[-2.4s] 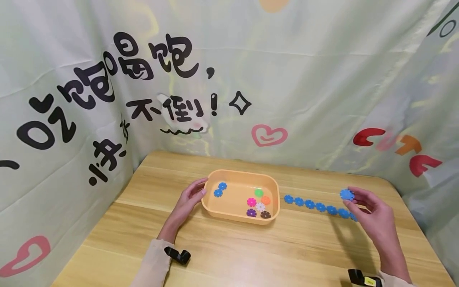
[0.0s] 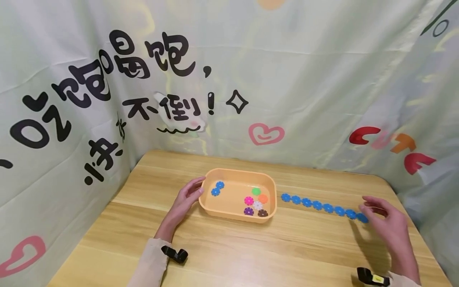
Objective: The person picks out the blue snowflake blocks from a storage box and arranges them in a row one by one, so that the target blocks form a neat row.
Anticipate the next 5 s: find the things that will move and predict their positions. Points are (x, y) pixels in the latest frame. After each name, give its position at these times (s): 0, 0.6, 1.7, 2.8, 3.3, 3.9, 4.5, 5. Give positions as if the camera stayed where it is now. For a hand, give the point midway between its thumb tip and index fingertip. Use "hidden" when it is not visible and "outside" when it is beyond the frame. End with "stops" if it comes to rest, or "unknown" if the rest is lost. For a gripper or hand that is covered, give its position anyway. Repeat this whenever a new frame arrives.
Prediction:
blue snowflake block: (215, 191) (215, 191) (215, 191) (215, 191) (214, 193) (215, 196) (222, 187) (234, 184)
right hand: (367, 203) (330, 192) (248, 183) (222, 193) (219, 195) (219, 197) (227, 187) (236, 185)

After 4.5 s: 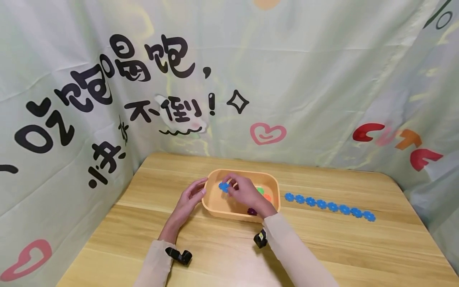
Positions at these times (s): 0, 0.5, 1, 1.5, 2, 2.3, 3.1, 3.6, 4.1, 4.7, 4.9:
blue snowflake block: (224, 187) (236, 185) (248, 189) (263, 191) (280, 196) (293, 197) (340, 194) (369, 199) (386, 211) (385, 219) (382, 219)
right hand: (229, 188) (238, 185) (250, 191) (266, 194) (284, 198) (297, 198) (346, 196) (375, 200) (389, 213) (393, 219) (391, 219)

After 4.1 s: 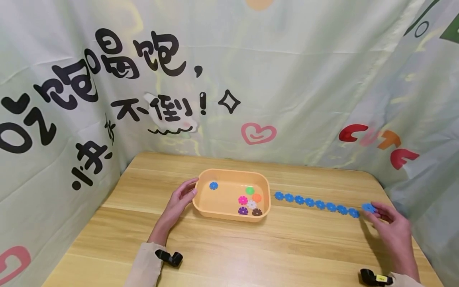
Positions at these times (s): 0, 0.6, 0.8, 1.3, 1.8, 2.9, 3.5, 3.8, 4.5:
right hand: (372, 209) (375, 215) (374, 215) (375, 214) (360, 203) (295, 194) (258, 188) (244, 185) (222, 184)

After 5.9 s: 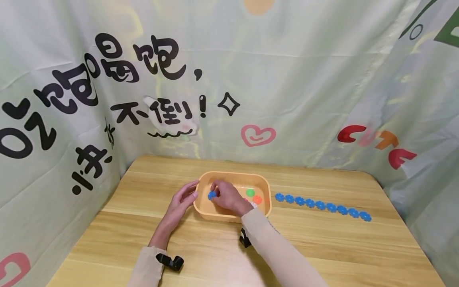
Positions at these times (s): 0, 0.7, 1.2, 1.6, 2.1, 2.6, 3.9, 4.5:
blue snowflake block: (212, 195) (216, 188) (225, 187) (234, 189) (253, 191) (276, 192) (326, 190) (353, 192)
right hand: (214, 197) (218, 188) (228, 189) (235, 192) (256, 193) (279, 194) (330, 191) (358, 191)

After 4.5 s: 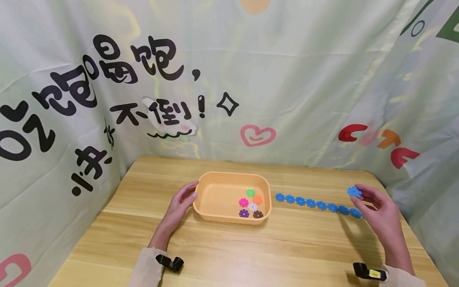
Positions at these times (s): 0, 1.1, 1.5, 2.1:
blue snowflake block: (354, 192) (377, 201) (383, 206) (385, 212)
right hand: (359, 192) (382, 200) (386, 205) (390, 213)

